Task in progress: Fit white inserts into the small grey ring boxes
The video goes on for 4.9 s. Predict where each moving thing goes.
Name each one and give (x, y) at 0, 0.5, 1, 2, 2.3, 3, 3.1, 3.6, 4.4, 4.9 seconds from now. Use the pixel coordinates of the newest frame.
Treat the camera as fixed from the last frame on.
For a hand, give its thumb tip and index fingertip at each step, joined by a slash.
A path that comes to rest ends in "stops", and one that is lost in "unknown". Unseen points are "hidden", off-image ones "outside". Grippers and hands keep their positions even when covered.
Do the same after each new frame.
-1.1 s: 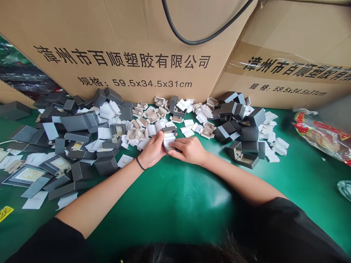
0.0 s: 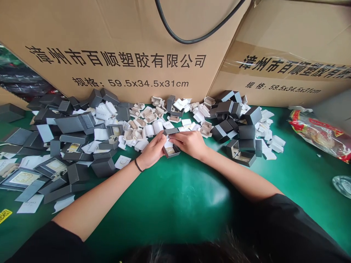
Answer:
small grey ring box: (172, 143) (170, 143) (167, 141) (169, 141) (168, 142) (158, 137) (158, 139) (164, 136) (171, 142) (172, 142)
white hinge liner: (169, 144) (170, 145) (167, 141) (167, 143) (166, 144) (158, 140) (158, 141) (164, 138) (170, 144) (171, 144)
white lid pad: hidden hidden hidden hidden hidden hidden (170, 124) (176, 128) (172, 136) (173, 135)
left hand: (164, 134)/(172, 130) (170, 139)/(173, 131) (167, 136)/(170, 130) (162, 133)/(172, 130) (166, 136)/(171, 131) (158, 138)/(160, 127) (157, 137)/(161, 127) (153, 128)/(166, 125) (164, 137)/(172, 133) (165, 137)/(172, 134)
right hand: (171, 140)/(171, 138) (171, 140)/(170, 138) (171, 148)/(170, 148) (170, 145)/(166, 138) (172, 147)/(167, 140) (172, 128)/(169, 123) (174, 126)/(174, 123) (181, 127)/(180, 130) (179, 134)/(176, 136) (177, 135)/(177, 129)

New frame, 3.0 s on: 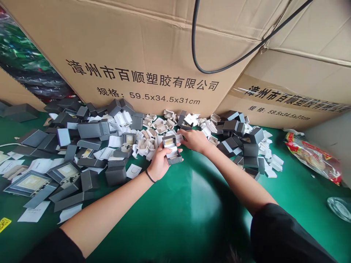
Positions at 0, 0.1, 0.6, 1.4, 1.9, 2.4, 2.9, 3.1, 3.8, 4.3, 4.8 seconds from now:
small grey ring box: (172, 148) (172, 150) (178, 147) (184, 154) (185, 154) (184, 159) (180, 160) (178, 160) (178, 159) (176, 163) (174, 161)
white hinge liner: (172, 151) (172, 152) (177, 149) (183, 156) (183, 156) (183, 161) (179, 163) (178, 163) (176, 165) stops
white lid pad: hidden (181, 136) (188, 141) (184, 147) (186, 147) (184, 152) (177, 153) hidden hidden hidden hidden
white folded ring insert: hidden hidden hidden hidden hidden hidden hidden hidden (213, 137) (195, 144) (194, 148)
left hand: (173, 149)/(175, 138) (172, 148)/(175, 139) (169, 139)/(179, 137) (178, 148)/(185, 145) (179, 149)/(185, 146) (181, 151)/(186, 146) (184, 151)/(184, 148) (183, 152)/(185, 149) (181, 156)/(182, 146) (180, 156)/(181, 150) (178, 153)/(182, 146)
right hand: (182, 140)/(179, 134) (185, 138)/(185, 135) (194, 140)/(191, 142) (192, 146)/(188, 148) (190, 147)/(189, 142) (187, 150)/(186, 150) (193, 144)/(187, 144) (196, 140)/(191, 141) (217, 141)/(215, 143) (198, 149)/(196, 149) (200, 151)/(197, 151)

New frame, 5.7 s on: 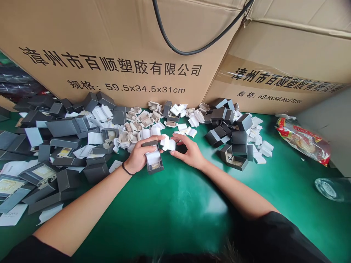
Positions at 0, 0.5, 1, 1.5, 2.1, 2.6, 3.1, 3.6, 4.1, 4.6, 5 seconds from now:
small grey ring box: (154, 157) (157, 160) (159, 158) (160, 156) (162, 146) (166, 147) stops
white hinge liner: (154, 159) (156, 162) (159, 161) (160, 158) (161, 147) hidden hidden hidden hidden hidden hidden
white folded ring insert: (168, 144) (170, 146) (170, 146) (176, 142) (181, 135) (174, 141) (173, 144) (173, 145) stops
left hand: (156, 148)/(163, 139) (163, 152)/(169, 144) (165, 150)/(170, 143) (164, 148)/(167, 139) (166, 150)/(161, 134) (169, 154)/(166, 133) stops
right hand: (171, 153)/(172, 136) (171, 155)/(171, 137) (170, 156)/(169, 138) (174, 148)/(176, 134) (182, 139)/(183, 128) (175, 149)/(175, 135) (173, 153)/(171, 138) (172, 153)/(169, 139) (172, 153)/(171, 145) (175, 154)/(175, 151) (177, 152)/(174, 148)

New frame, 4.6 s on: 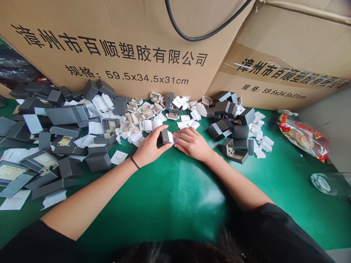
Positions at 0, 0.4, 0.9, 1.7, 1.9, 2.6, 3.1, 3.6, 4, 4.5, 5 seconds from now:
left hand: (170, 144)/(167, 127) (169, 144)/(167, 126) (170, 144)/(168, 124) (170, 143)/(167, 120) (170, 143)/(168, 121) (166, 141)/(167, 121) (167, 141)/(169, 122) (167, 142)/(169, 123) (165, 140)/(166, 121) (169, 139)/(167, 121) (170, 137)/(169, 134)
right hand: (176, 146)/(176, 143) (178, 144)/(175, 140) (177, 144)/(175, 133) (172, 145)/(170, 141) (172, 145)/(171, 143) (169, 146)/(167, 144) (167, 146)/(167, 144) (169, 148)/(166, 145) (182, 135)/(176, 129) (176, 136)/(177, 143) (176, 137)/(174, 140)

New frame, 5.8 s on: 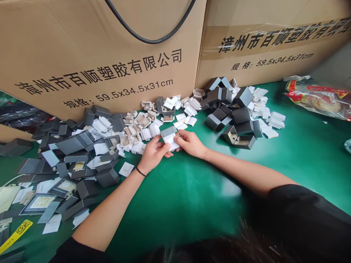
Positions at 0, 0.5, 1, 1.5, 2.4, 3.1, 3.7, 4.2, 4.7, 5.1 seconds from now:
small grey ring box: (171, 139) (163, 145) (169, 142) (177, 144) (177, 138) (171, 132) (243, 66) (238, 80) stops
left hand: (171, 144)/(169, 136) (164, 141)/(160, 135) (168, 146)/(165, 132) (169, 150)/(173, 136) (170, 148)/(171, 134) (166, 144)/(164, 128) (245, 71)/(252, 54) (208, 140)/(211, 133) (168, 148)/(176, 146) (168, 151)/(176, 149)
right hand: (174, 139)/(178, 143) (171, 142)/(176, 149) (173, 140)/(173, 146) (175, 136)/(175, 135) (171, 144)/(170, 139) (168, 139)/(170, 138) (267, 70)/(258, 73) (220, 93)/(218, 104) (173, 114)/(169, 112) (171, 120)/(169, 121)

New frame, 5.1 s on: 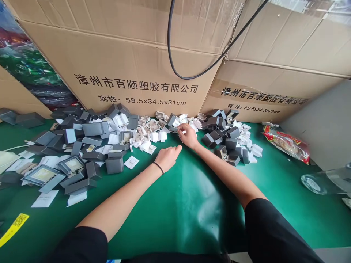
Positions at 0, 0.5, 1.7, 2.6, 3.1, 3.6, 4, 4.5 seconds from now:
small grey ring box: (173, 124) (172, 130) (162, 137) (163, 139) (165, 140) (161, 138) (163, 137) (169, 140)
white creased liner: hidden hidden (186, 137) (186, 137) (186, 137) (174, 136) stops
left hand: (172, 154)/(178, 154) (165, 147)/(170, 135) (160, 135)/(170, 137) (162, 137)/(167, 138) (160, 135)/(171, 138) (156, 134)/(169, 135) (158, 133)/(170, 133) (164, 135)/(174, 134)
right hand: (180, 130)/(178, 130) (179, 138)/(177, 139) (169, 142)/(168, 145) (192, 134)/(189, 133) (191, 127)/(189, 128) (178, 133)/(174, 132) (178, 136)/(176, 136) (177, 138)/(177, 139)

